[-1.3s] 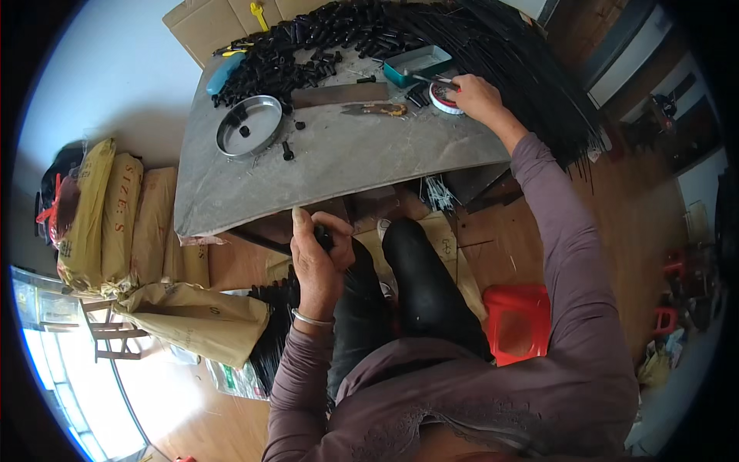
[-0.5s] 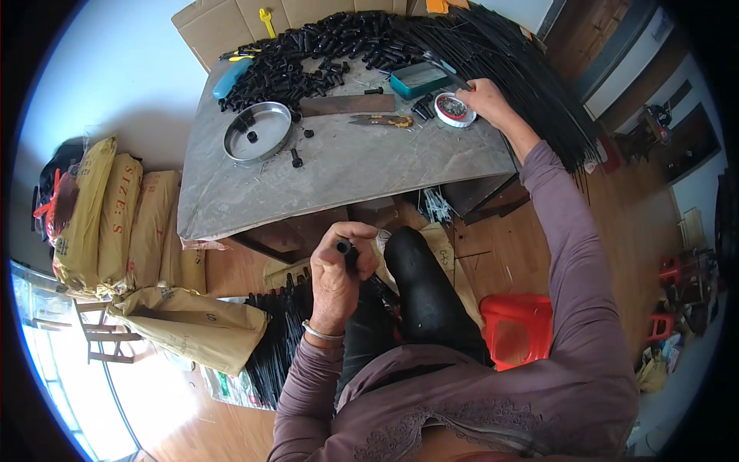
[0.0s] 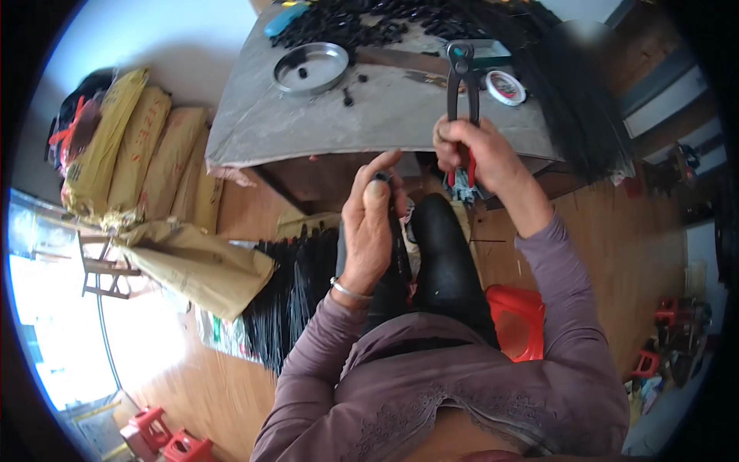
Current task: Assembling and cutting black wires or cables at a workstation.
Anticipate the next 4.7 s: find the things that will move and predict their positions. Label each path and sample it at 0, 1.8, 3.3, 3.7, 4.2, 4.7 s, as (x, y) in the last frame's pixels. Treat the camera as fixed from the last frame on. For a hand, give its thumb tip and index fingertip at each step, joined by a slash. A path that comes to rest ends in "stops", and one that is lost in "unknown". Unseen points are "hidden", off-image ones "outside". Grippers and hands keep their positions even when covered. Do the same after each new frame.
red-handled pincers: (463, 113) (387, 165) (377, 183) (377, 184) (381, 196) (361, 231)
black umbrella frame with plastic cap: (387, 196) (353, 230) (358, 226) (358, 226) (357, 226) (345, 235)
left hand: (379, 177)/(395, 155) (332, 221)/(352, 187) (339, 216)/(357, 190) (337, 214)/(358, 188) (341, 214)/(362, 192) (309, 212)/(352, 206)
right hand: (446, 127)/(451, 145) (370, 184)/(365, 189) (363, 204)/(365, 217) (364, 203)/(366, 215) (361, 214)/(363, 215) (360, 249)/(349, 224)

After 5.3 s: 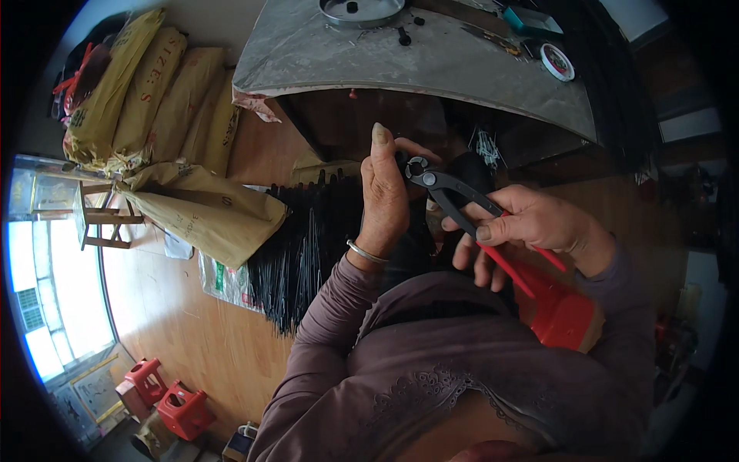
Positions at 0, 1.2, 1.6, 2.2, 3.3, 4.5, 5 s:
red-handled pincers: (473, 210) (485, 182) (492, 67) (481, 71) (507, 73) stops
black umbrella frame with plastic cap: (409, 173) (426, 168) hidden hidden hidden hidden hidden
bunch of black umbrella ribs: hidden hidden hidden hidden (615, 70) outside outside
left hand: (373, 126)/(430, 161) (400, 117)/(439, 150) unknown
right hand: (478, 231)/(454, 230) (490, 193)/(484, 176) (495, 78)/(501, 60) (483, 78)/(485, 58) (600, 53)/(613, 55) outside outside

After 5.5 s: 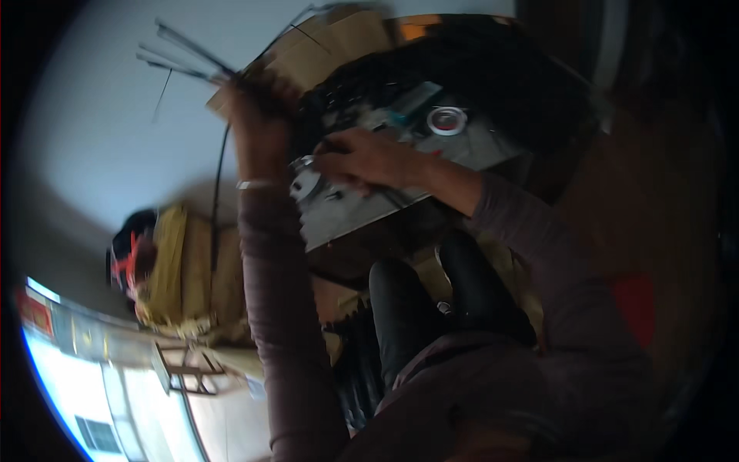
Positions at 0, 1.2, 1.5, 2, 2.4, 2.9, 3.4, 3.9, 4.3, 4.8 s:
bunch of black umbrella ribs: (277, 110) (399, 83) (394, 88) (334, 101) (397, 85) (377, 89) (373, 80) (384, 76) (398, 81) (344, 77)
single black umbrella rib: hidden hidden hidden hidden hidden hidden (496, 62) (464, 54) (475, 63) (406, 64)
left hand: (222, 72)/(264, 60) (377, 56)/(384, 65) (362, 49)/(376, 57) (301, 53)/(318, 52) (377, 44)/(391, 52) (352, 34)/(369, 37) (365, 50)/(374, 45) (380, 47)/(389, 46) (392, 47)/(405, 51) (319, 36)/(333, 37)
right hand: (317, 165)/(326, 172) (442, 119)/(440, 132) (435, 116)/(433, 126) (485, 58)/(497, 83) (420, 109)/(418, 125) (470, 79)/(489, 82) (482, 65)/(487, 72) (449, 51)/(453, 54) (443, 43)/(438, 50) (418, 65)/(415, 80)

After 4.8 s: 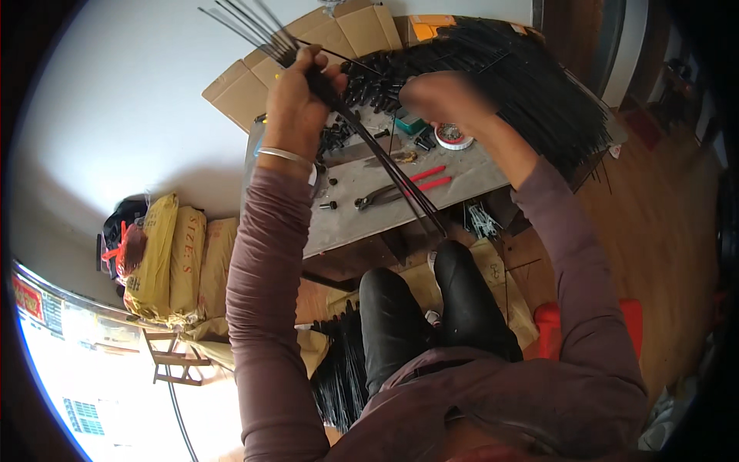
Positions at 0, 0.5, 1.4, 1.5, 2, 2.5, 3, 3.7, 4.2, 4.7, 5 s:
red-handled pincers: (402, 187) (402, 187) (402, 187) (402, 187) (402, 187) (448, 169) (439, 146) stops
bunch of black umbrella ribs: (329, 95) (294, 127) (310, 124) (310, 125) (317, 130) (310, 150) (328, 168) (375, 180) (356, 191) (361, 189) (361, 188)
single black umbrella rib: (398, 87) (403, 118) (478, 74) (486, 71) (469, 72) (469, 72) (469, 72) hidden hidden hidden hidden
left hand: (303, 47)/(318, 48) (275, 82)/(289, 75) (300, 86)/(311, 78) (300, 86)/(312, 78) (309, 96)/(323, 86) (303, 118)/(324, 106) (324, 147)/(349, 138) (389, 202)/(393, 190) (354, 162)/(363, 151) (361, 161)/(367, 152) (361, 161)/(367, 149)
right hand: (412, 82)/(408, 98) (400, 128)/(412, 127) (495, 62)/(499, 74) (504, 69)/(509, 81) (453, 143)/(448, 132) (458, 174)/(451, 159) (345, 166)/(337, 158) (349, 131)/(338, 136) (368, 195)/(362, 196) (426, 114)/(425, 115) (407, 90)/(409, 89)

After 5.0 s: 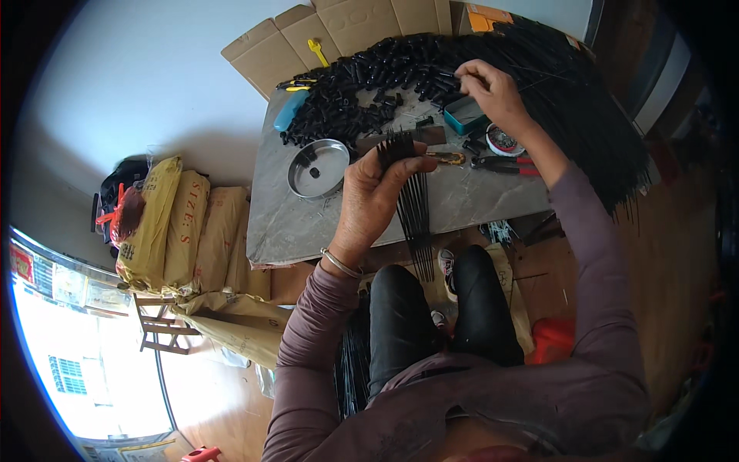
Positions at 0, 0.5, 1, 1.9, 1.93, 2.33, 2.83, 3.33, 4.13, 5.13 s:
bunch of black umbrella ribs: (410, 194) (412, 196) (413, 197) (418, 201) (418, 201) (421, 202) (416, 203) (413, 205) (426, 205) (419, 200)
thin silver wire: (462, 77) (440, 139) (438, 141) (435, 140) (435, 140) (432, 144) (414, 144) (403, 145) (423, 123) (432, 147)
left hand: (415, 162)/(423, 148) (414, 163)/(423, 150) (417, 165)/(424, 149) (431, 171)/(441, 159) (431, 171)/(441, 159) (434, 176)/(446, 158) (427, 190)/(435, 161) (429, 187)/(440, 165) (445, 235)/(437, 185) (434, 244)/(415, 181)
right hand: (466, 84)/(467, 82) (454, 140)/(441, 133) (458, 146)/(444, 136) (452, 140)/(446, 135) (451, 142)/(446, 137) (445, 149)/(446, 142) (427, 142)/(429, 136) (413, 141)/(417, 133) (432, 123)/(422, 119) (416, 125)/(416, 123)

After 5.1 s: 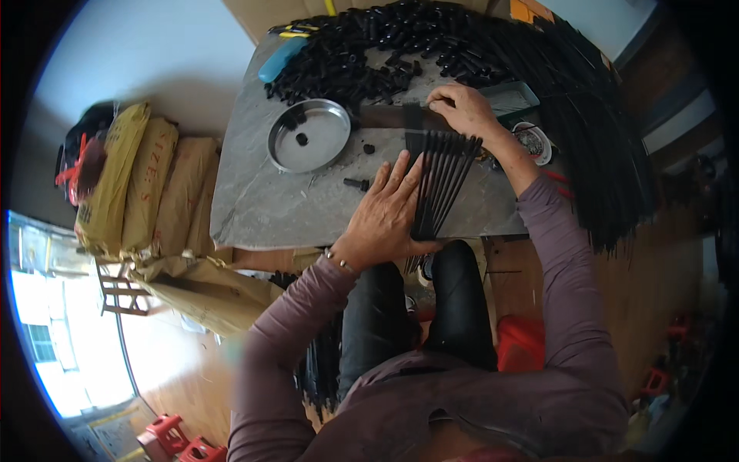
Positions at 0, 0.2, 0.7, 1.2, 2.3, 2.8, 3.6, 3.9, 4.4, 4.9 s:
bunch of black umbrella ribs: (430, 194) (420, 190) (409, 188) (409, 192) (421, 190) (419, 186) hidden hidden (424, 194) (428, 195)
thin silver wire: (456, 136) (429, 170) (401, 200) (417, 192) (439, 162) (429, 227) hidden hidden (464, 258) (475, 246)
thin silver wire: (425, 106) (421, 109) (412, 108) (414, 107) (413, 108) (407, 113) (413, 114) (416, 114) (417, 115) (422, 112)
left hand: (438, 247)/(428, 171) (435, 249)/(431, 177) (431, 252)/(434, 174) (430, 252)/(434, 172) (436, 249)/(434, 174) (435, 258)/(436, 185) unknown
right hand: (435, 103)/(435, 99) (434, 106)/(432, 102) (429, 105)/(423, 106) (427, 105)/(432, 104) (431, 101)/(433, 96) (490, 89)/(490, 87) (452, 105)/(444, 104) (451, 108)/(444, 109) (446, 106)/(440, 105) (444, 104)/(443, 103)

